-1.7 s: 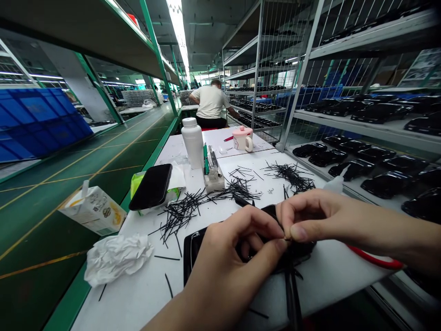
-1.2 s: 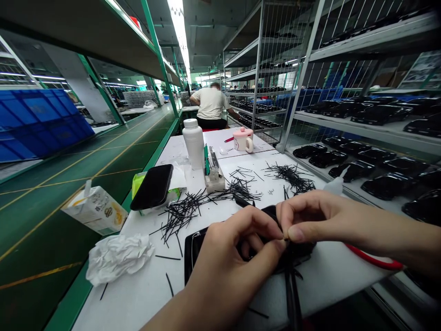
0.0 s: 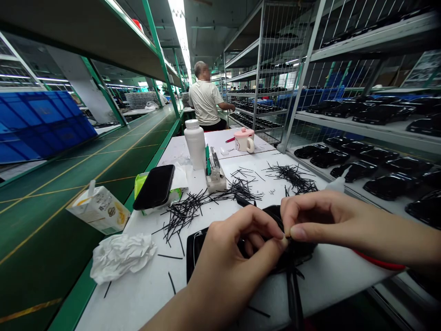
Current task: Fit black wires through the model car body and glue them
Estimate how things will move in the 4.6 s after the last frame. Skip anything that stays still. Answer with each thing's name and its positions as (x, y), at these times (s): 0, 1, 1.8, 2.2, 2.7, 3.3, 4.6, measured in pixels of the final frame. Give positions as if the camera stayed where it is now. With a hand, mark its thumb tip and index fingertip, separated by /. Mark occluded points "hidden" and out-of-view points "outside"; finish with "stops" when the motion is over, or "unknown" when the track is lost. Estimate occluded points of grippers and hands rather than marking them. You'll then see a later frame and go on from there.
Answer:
black model car body: (252, 246) (254, 244) (261, 243) (263, 244) (265, 243) (261, 239) (260, 229)
long thin black wire: hidden hidden hidden hidden (325, 282) (312, 285) hidden
left hand: (284, 243)/(278, 247) (293, 247)/(280, 243) (270, 268)/(273, 255) (246, 276)/(256, 269) (251, 267)/(255, 270) (249, 275)/(252, 268) (257, 251)/(265, 267)
right hand: (287, 242)/(290, 243) (288, 240)/(294, 250) (306, 244)/(311, 250) (310, 243)/(314, 246) (302, 251)/(293, 251) (276, 266)/(267, 271) (279, 261)/(291, 272)

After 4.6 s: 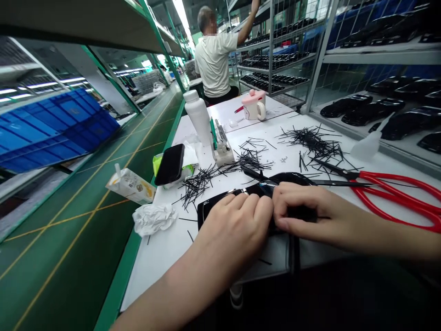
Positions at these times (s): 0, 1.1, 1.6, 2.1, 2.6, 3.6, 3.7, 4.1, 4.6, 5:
black model car body: (258, 198) (265, 210) (265, 209) (257, 211) (256, 213) (260, 211) stops
long thin black wire: hidden (277, 239) (283, 252) (285, 264) (265, 271) hidden hidden hidden hidden hidden
left hand: (256, 216)/(262, 229) (266, 238)/(278, 263) (269, 244)/(277, 276) (263, 243)/(272, 281) (243, 242)/(250, 267) (259, 231)/(257, 233) (257, 231)/(256, 234) (261, 230)/(257, 227) (264, 229)/(257, 224) (266, 231)/(259, 226)
right hand: (276, 225)/(286, 234) (293, 221)/(289, 231) (290, 221)/(281, 232) (267, 227)/(273, 239) (274, 227)/(271, 234) (296, 226)/(288, 239) (298, 224)/(290, 239) (296, 219)/(284, 233) (300, 213)/(286, 230) (308, 212)/(289, 233)

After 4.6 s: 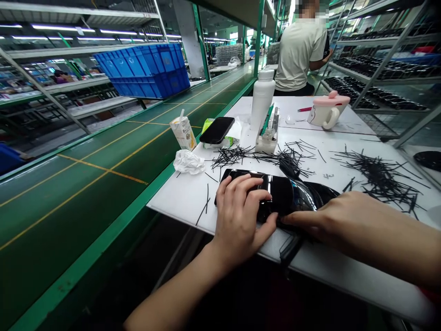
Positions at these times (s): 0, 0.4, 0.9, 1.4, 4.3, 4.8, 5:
black model car body: (276, 197) (276, 197) (277, 193) (280, 193) (282, 190) stops
left hand: (271, 210)/(269, 200) (272, 212)/(270, 202) (267, 214)/(271, 206) (286, 219)/(291, 213) (285, 205)/(272, 196) stops
right hand: (314, 220)/(289, 226) (323, 224)/(291, 230) (309, 221)/(283, 226) (297, 207)/(287, 220) unknown

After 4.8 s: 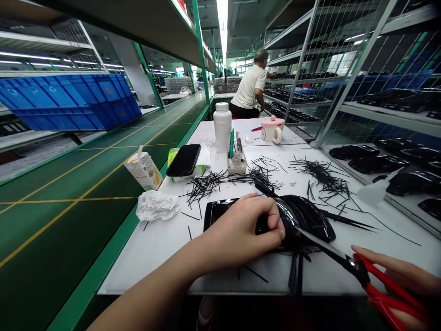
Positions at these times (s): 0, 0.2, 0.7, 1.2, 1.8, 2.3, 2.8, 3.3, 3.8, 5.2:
black model car body: (277, 219) (279, 220) (279, 215) (276, 221) (268, 219) (270, 219) (270, 218) (272, 218) (272, 219) (283, 219)
translucent white glue bottle: (373, 192) (373, 192) (373, 192) (413, 239) (325, 254) (325, 255) (321, 254) (326, 254) hidden (375, 182)
black tweezers: (342, 220) (342, 220) (342, 220) (342, 220) (342, 220) (342, 220) (342, 220) (342, 220) (342, 220) (326, 203)
left hand: (283, 233)/(271, 231) (283, 234)/(271, 231) (274, 227)/(266, 229) (268, 221)/(261, 220) (266, 222)/(261, 224) (267, 224)/(262, 226) (268, 223)/(263, 226) (267, 223)/(262, 226) (267, 223)/(262, 224) (272, 228)/(264, 233)

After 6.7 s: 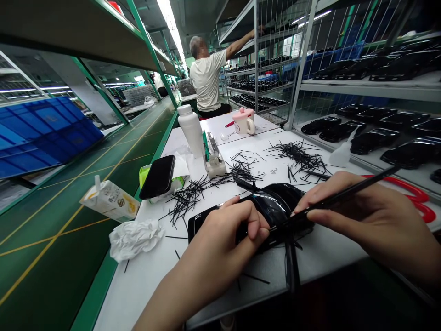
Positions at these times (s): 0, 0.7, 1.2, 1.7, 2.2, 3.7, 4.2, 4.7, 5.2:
black tweezers: (334, 199) (335, 209) (327, 219) (337, 198) (336, 210) (344, 218) (336, 218) (331, 221) (331, 225)
left hand: (259, 231)/(249, 242) (254, 233)/(251, 223) (250, 225)/(248, 216) (248, 238)/(252, 223) (252, 235)/(258, 223) (255, 233)/(260, 220) stops
right hand: (304, 219)/(309, 208) (312, 235)/(304, 232) (312, 244)/(298, 242) (321, 230)/(323, 221) (313, 238)/(303, 234) (316, 243)/(308, 244) (309, 242)/(298, 239) (306, 241)/(295, 241) (302, 243)/(296, 246)

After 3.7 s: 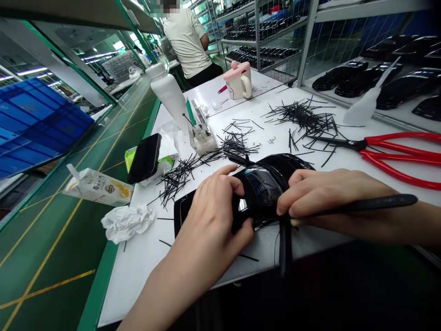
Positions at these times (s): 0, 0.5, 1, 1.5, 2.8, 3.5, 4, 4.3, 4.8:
black model car body: (249, 195) (248, 198) (248, 199) (248, 198) (245, 202) stops
black tweezers: (351, 206) (343, 205) (336, 207) (334, 213) (308, 199) (297, 188) (292, 192) (297, 190) (281, 153)
left hand: (241, 216)/(243, 204) (242, 217)/(244, 203) (242, 218)/(245, 205) (242, 218)/(245, 206) (239, 228)/(243, 208) (240, 226)/(245, 208) (240, 228)/(246, 210) (240, 235)/(243, 209) (241, 228)/(239, 212)
right hand: (308, 228)/(297, 233) (300, 226)/(285, 228) (297, 224)/(282, 229) (291, 228)/(282, 235) (271, 221)/(268, 219) (265, 209)/(270, 214) (263, 212)/(268, 218) (269, 208)/(276, 216) (286, 153)/(297, 154)

